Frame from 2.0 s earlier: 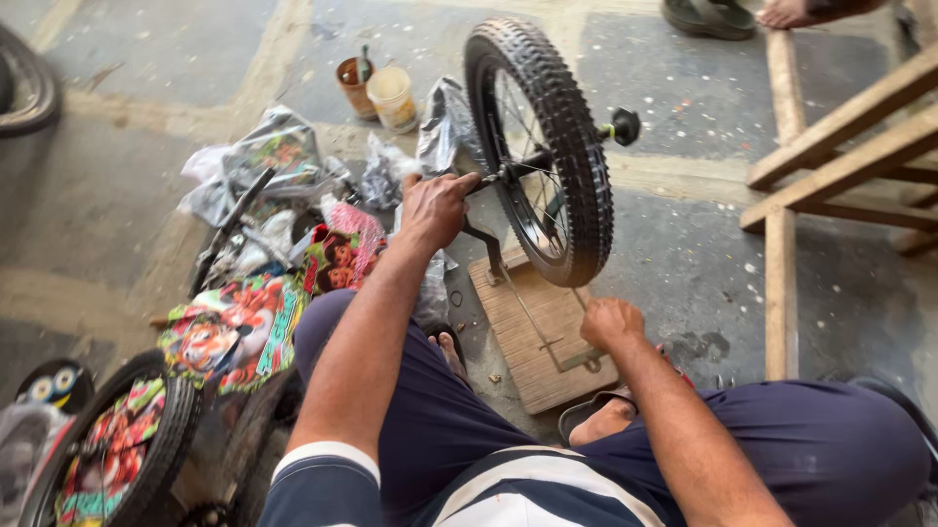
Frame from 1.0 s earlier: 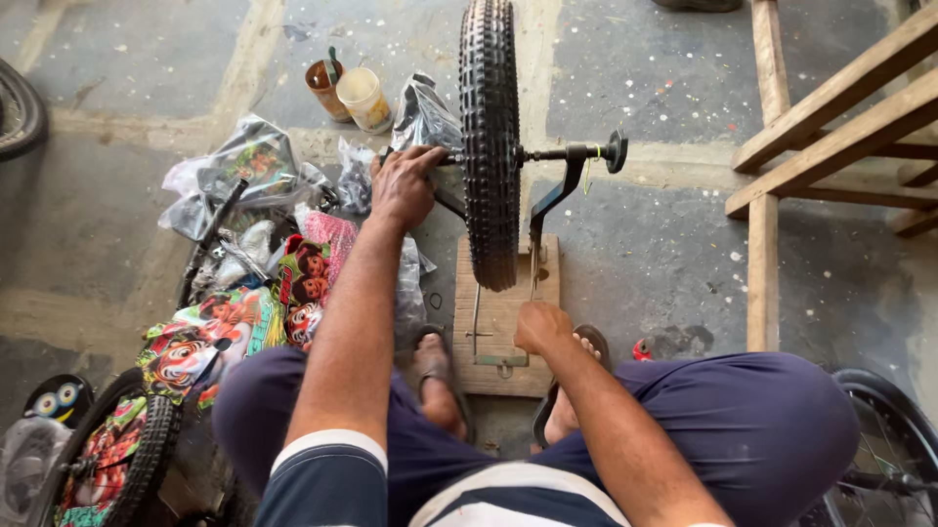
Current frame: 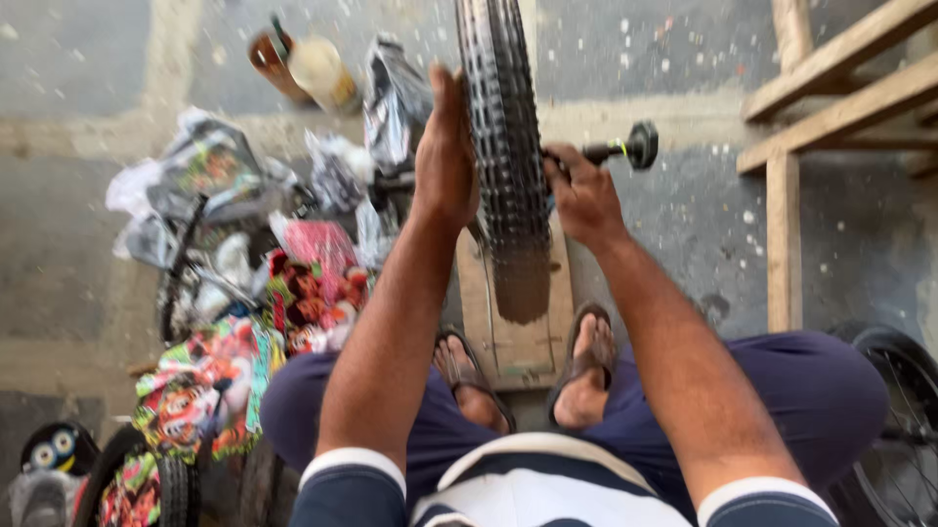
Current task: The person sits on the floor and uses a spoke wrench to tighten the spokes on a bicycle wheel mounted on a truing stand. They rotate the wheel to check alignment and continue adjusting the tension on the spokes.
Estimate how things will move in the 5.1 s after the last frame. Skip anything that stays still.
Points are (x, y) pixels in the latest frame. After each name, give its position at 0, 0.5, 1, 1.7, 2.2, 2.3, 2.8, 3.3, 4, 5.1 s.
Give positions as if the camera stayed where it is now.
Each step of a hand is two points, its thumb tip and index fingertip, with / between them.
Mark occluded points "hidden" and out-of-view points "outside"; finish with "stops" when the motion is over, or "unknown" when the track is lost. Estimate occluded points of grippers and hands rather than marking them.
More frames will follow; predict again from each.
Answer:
black spoked bicycle wheel with knobby tire: (504, 149) (506, 170) (506, 170) (561, 179) (523, 179) (497, 179) (439, 180) (537, 167) (505, 166) (478, 167)
left hand: (438, 80)/(488, 83) (435, 271)/(450, 278) (459, 317)/(468, 312) (527, 235)/(508, 233) (546, 230)/(524, 238) (549, 228)/(526, 235) (553, 221)/(530, 226) stops
right hand: (548, 165)/(540, 154) (545, 167)/(541, 159) (551, 231)/(554, 224) (591, 342)/(598, 340) (664, 277)/(667, 269) (657, 242)/(669, 229) (573, 258)/(635, 188) (609, 343)/(612, 332) (633, 293)/(630, 289) (564, 323)/(563, 316)

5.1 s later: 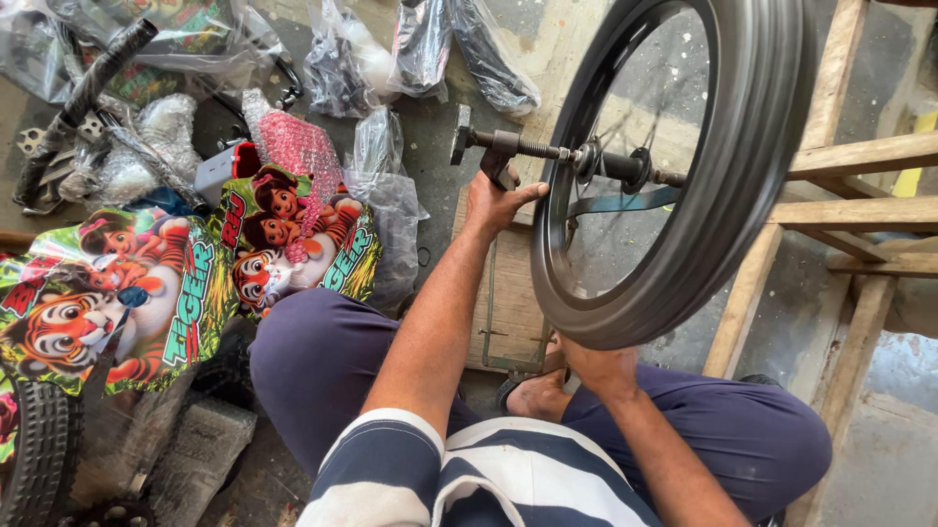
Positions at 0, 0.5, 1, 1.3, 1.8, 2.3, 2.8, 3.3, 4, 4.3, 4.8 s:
black spoked bicycle wheel with knobby tire: (663, 164) (663, 168) (664, 167) (662, 167) (668, 164) (673, 162) (687, 150) (691, 159) (699, 156) stops
small round metal spoke wrench: hidden hidden hidden (700, 350) (658, 298) (631, 264) (611, 240) (591, 249) (623, 240) (619, 241) (611, 242)
left hand: (547, 190)/(513, 177) (548, 189)/(515, 174) (550, 190)/(517, 177) (549, 191)/(517, 181) (551, 189)/(518, 180) (544, 207)/(494, 191) (556, 230)/(553, 230) (560, 230)/(557, 231) stops
right hand: (556, 321)/(556, 313) (564, 336)/(560, 325) (621, 323)/(617, 316) (653, 342)/(677, 293) (563, 332)/(569, 326) (663, 298)/(654, 287) (603, 240)/(603, 229) (596, 249)/(597, 232) (619, 238)/(616, 224) (613, 243)/(613, 225) (610, 234)/(610, 226)

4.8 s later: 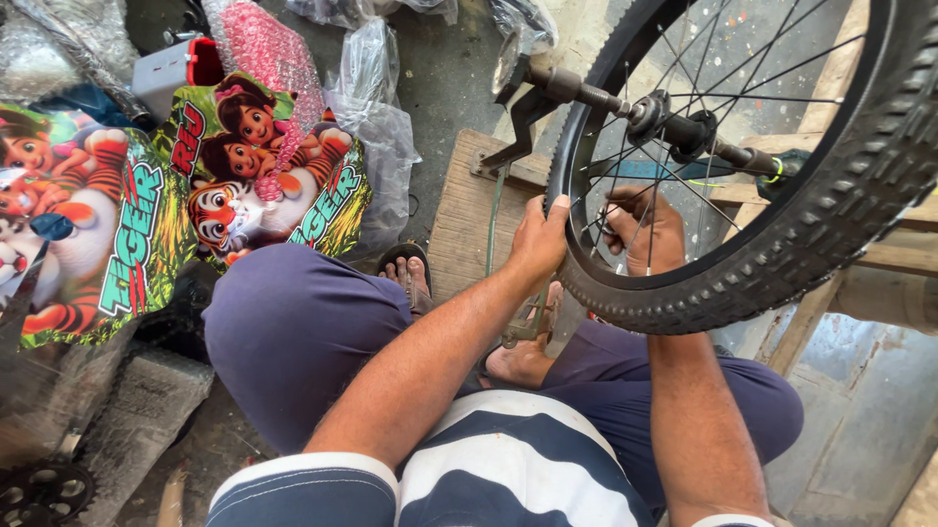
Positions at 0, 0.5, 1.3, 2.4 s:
right hand: (611, 208)/(610, 200) (600, 229)/(610, 203) (609, 216)/(610, 192) (594, 229)/(611, 210)

